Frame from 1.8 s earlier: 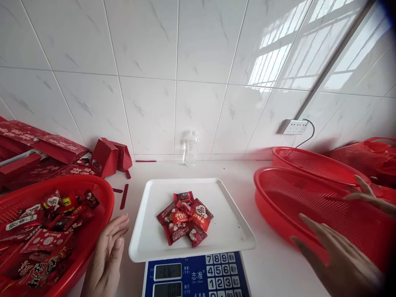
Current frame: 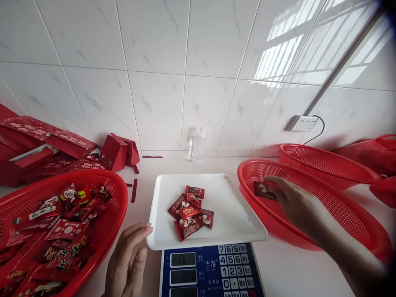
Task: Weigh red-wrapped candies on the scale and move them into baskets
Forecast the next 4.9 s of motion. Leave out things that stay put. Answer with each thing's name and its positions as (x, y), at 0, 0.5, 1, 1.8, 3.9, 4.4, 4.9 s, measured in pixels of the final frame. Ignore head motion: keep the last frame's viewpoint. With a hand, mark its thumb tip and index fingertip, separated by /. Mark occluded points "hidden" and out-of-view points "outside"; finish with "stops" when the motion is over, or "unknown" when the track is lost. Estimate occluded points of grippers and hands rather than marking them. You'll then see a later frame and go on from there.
red candy packet with white label: (264, 190) (290, 221) (290, 221) (290, 221) hidden hidden hidden
orange-red candy packet: (188, 211) (188, 211) (187, 208) (274, 183) hidden hidden hidden
red and gold snack packet: hidden hidden hidden hidden hidden (93, 231) (145, 201)
left hand: (140, 247)/(151, 230) (139, 247)/(151, 232) (137, 245)/(148, 231) (136, 248)/(148, 234) (77, 267)/(98, 228) (84, 251)/(92, 234) (159, 211)/(154, 201)
right hand: (274, 187)/(263, 182) (207, 226)/(196, 203) (189, 216)/(183, 202) (270, 184)/(273, 186) unknown

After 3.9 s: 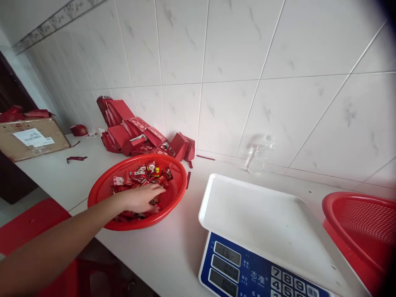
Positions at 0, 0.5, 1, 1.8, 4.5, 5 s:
red and gold snack packet: hidden (160, 194) (199, 187) (273, 246) (279, 221) (279, 221)
left hand: (156, 208)/(167, 192) (159, 202)/(163, 195) (219, 192)/(213, 186) (298, 277)/(297, 268) (173, 208)/(178, 195) (176, 201)/(180, 192)

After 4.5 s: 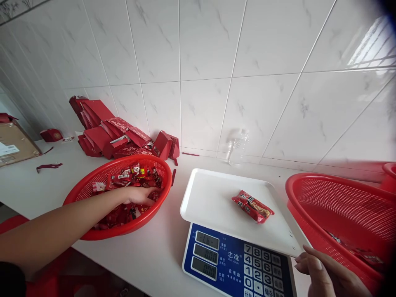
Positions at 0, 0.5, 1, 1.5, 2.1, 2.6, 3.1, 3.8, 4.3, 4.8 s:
red candy with white circle pattern: hidden (155, 187) (172, 169) (233, 205) (231, 205) (232, 205) (237, 197) (264, 226) (276, 232) (262, 216)
small red and white candy: hidden hidden (163, 182) (222, 207) (227, 197) stops
left hand: (156, 207)/(162, 194) (158, 200)/(164, 190) (177, 181)/(181, 170) (220, 207)/(234, 187) (221, 199)/(231, 188) (230, 210)/(237, 207) (236, 189)/(233, 192) (280, 230)/(262, 222) (291, 238)/(278, 230) (251, 199)/(275, 216)

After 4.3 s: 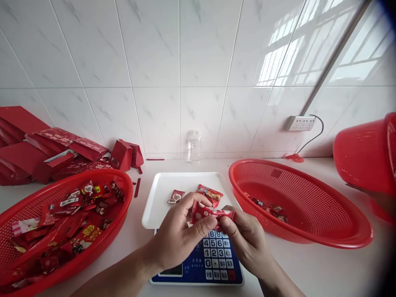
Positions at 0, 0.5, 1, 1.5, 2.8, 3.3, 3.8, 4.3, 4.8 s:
red candy with white circle pattern: (212, 214) (191, 204) (188, 193) (183, 186) (191, 195) (186, 197) (195, 196) (196, 200) (189, 198)
left hand: (216, 214)/(212, 211) (179, 193)/(198, 202) (188, 194)/(194, 204) (181, 193)/(184, 183) (179, 194)/(181, 178) (177, 187)/(181, 176) (195, 209)/(192, 186) (194, 210)/(193, 194) (183, 194)/(182, 204)
right hand: (222, 216)/(219, 231) (199, 200)/(197, 219) (192, 201)/(189, 202) (195, 205)/(196, 165) (197, 194)/(195, 212) (192, 201)/(189, 212) (196, 199)/(196, 205) (197, 200)/(196, 204) (200, 191)/(196, 200)

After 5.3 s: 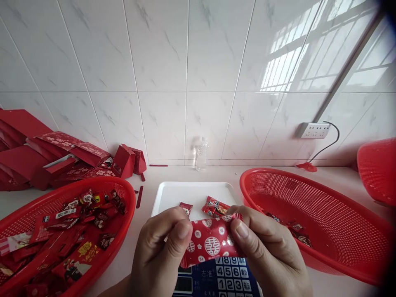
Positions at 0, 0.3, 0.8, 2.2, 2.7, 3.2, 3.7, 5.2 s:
red candy with white circle pattern: (210, 240) (210, 240) (209, 222) (212, 220) (213, 221) (209, 223) stops
left hand: (183, 218)/(180, 254) (184, 218)/(181, 255) (202, 220)/(210, 237) (205, 229)/(193, 195) (208, 230)/(190, 192) (208, 232)/(189, 186) (211, 236)/(190, 186) (215, 244)/(197, 193)
right hand: (231, 219)/(242, 255) (230, 218)/(244, 252) (227, 216)/(232, 240) (246, 213)/(234, 197) (225, 217)/(228, 237) (220, 223)/(215, 234) (220, 224)/(218, 240) (222, 215)/(216, 237)

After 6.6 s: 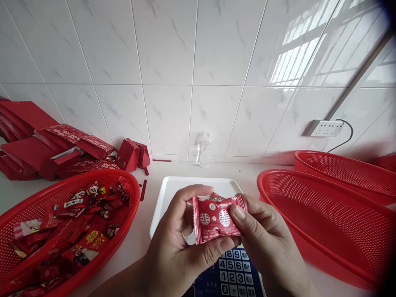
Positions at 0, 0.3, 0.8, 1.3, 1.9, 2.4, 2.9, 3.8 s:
red candy with white circle pattern: (219, 218) (219, 219) (220, 221) (219, 222) (220, 224) (223, 224) (225, 225) (220, 220)
left hand: (230, 241)/(214, 193) (229, 246)/(210, 190) (191, 213)/(192, 184) (189, 205)/(197, 185) (191, 205)/(201, 186) (192, 208)/(203, 188) (197, 214)/(212, 207) (205, 232)/(201, 200)
right hand: (231, 208)/(225, 230) (231, 206)/(228, 232) (234, 208)/(238, 244) (233, 210)/(241, 248) (233, 210)/(243, 249) (237, 213)/(245, 252) (240, 213)/(244, 248) (230, 237)/(228, 191)

